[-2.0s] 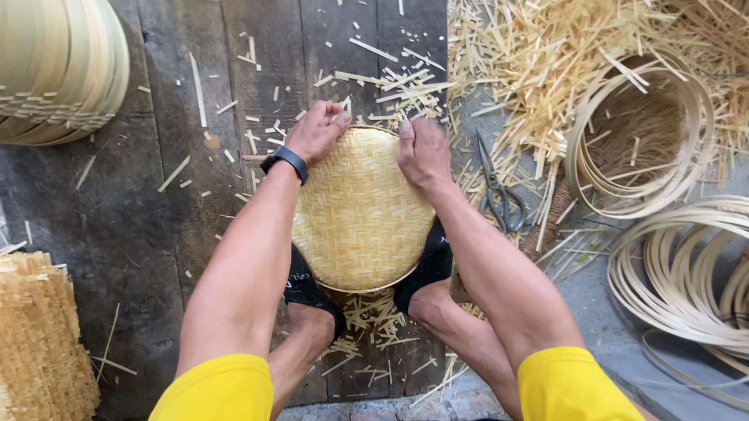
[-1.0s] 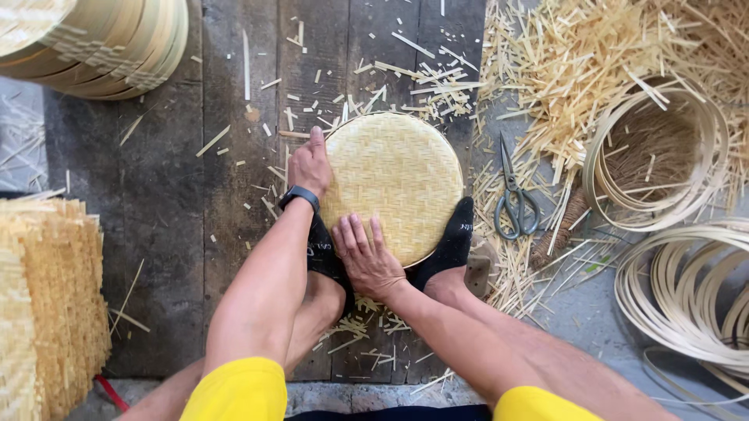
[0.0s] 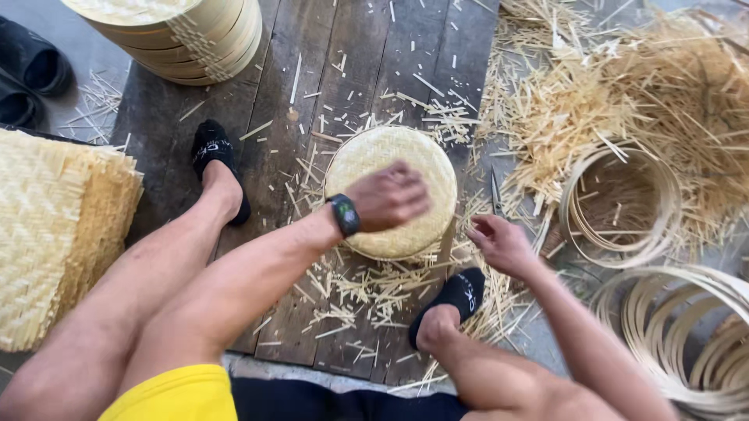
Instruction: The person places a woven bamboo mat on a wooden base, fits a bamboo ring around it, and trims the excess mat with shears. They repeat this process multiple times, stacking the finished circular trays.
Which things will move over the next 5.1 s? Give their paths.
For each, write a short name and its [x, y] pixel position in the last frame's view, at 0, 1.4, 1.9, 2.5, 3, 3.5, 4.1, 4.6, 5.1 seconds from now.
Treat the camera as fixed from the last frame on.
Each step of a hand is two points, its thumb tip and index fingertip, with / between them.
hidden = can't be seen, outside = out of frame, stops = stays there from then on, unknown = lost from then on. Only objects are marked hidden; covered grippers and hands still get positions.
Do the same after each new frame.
round woven bamboo tray: [391, 193] [453, 172] [465, 190] [476, 178] [468, 183] [464, 189] [446, 192] [446, 193] [439, 195]
round wooden base: hidden [406, 197] [405, 213] [410, 203] [407, 207] [408, 211] [391, 212] stops
metal shears: [496, 201] [496, 201] [484, 215] [467, 218] [465, 211] [465, 213] [457, 205] [457, 203] [445, 192]
left hand: [424, 199]/[425, 196] [382, 215]/[363, 174] [440, 215]/[400, 182] [430, 232]/[435, 185] [418, 245]/[437, 196] [404, 249]/[440, 218] [427, 238]/[400, 198] [416, 254]/[413, 204] [397, 262]/[412, 217]
right hand: [470, 233]/[476, 220] [420, 203]/[426, 168] [486, 245]/[503, 229] [474, 233]/[493, 233] [484, 218]/[491, 220] [480, 219]/[487, 218] [467, 220]/[484, 209] [463, 214]/[481, 208] [459, 207]/[475, 198]

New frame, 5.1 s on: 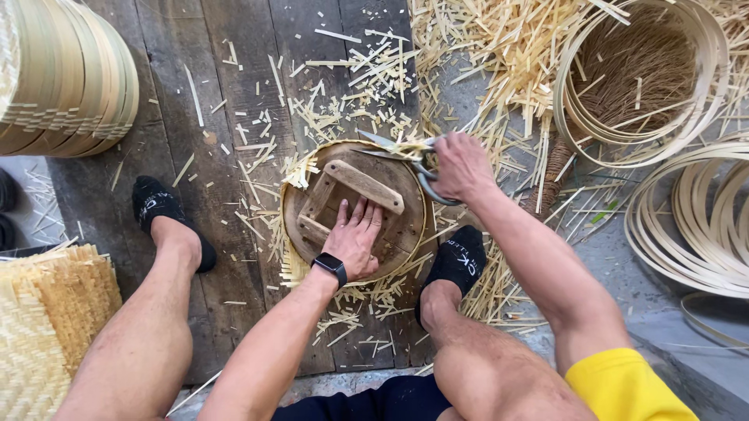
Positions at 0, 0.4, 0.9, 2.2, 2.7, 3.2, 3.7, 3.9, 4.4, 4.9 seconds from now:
metal shears: [414, 156] [438, 163] [426, 164] [447, 165] [444, 169] [440, 173] [431, 164] [410, 162] [505, 142] [506, 144]
woven bamboo offcut: hidden hidden hidden hidden hidden [412, 139] [428, 162] [423, 184] [423, 184] [413, 91]
left hand: [374, 261]/[376, 205] [401, 209]/[337, 182] [400, 238]/[371, 179] [389, 222]/[344, 192] [398, 243]/[377, 197] [382, 265]/[382, 214] [357, 283]/[375, 231] [349, 283]/[374, 234] [376, 179]/[369, 177] [389, 151]/[380, 155]
right hand: [433, 170]/[450, 153] [451, 181]/[471, 163] [441, 179]/[458, 160] [460, 176]/[474, 169] [456, 176]/[466, 166] [448, 180]/[464, 163] [453, 184]/[464, 161] [438, 174]/[441, 159] [476, 188]/[514, 160] [476, 139]/[484, 131]

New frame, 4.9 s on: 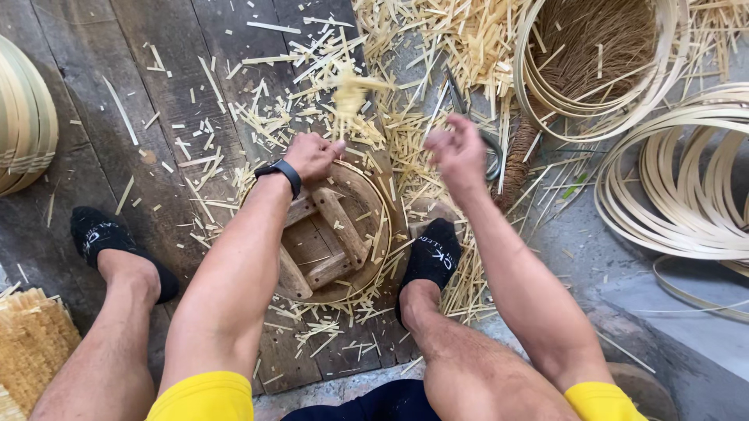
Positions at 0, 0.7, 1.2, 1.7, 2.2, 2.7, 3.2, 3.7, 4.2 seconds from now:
round woven bamboo tray: [318, 230] [319, 230] [319, 225] [322, 224] [322, 186] [312, 180] [329, 162] [195, 161] [286, 182]
round wooden base: [317, 233] [318, 232] [318, 227] [322, 227] [321, 189] [311, 184] [338, 200] [353, 196] hidden
woven bamboo offcut: [350, 91] [286, 25] stops
left hand: [346, 150]/[339, 154] [339, 159]/[333, 155] [256, 193]/[253, 202] [252, 229]/[250, 243] [289, 242]/[290, 248] [292, 244]/[294, 247] [296, 247]/[276, 201] [57, 174]/[118, 176] [243, 163]/[212, 154]
right hand: [432, 131]/[440, 120] [384, 220]/[391, 216] [398, 213]/[398, 215] [381, 234]/[393, 222] [388, 209]/[392, 202] [383, 203]/[389, 198] [388, 148]/[338, 158] [414, 199]/[381, 194] [391, 229]/[400, 230]

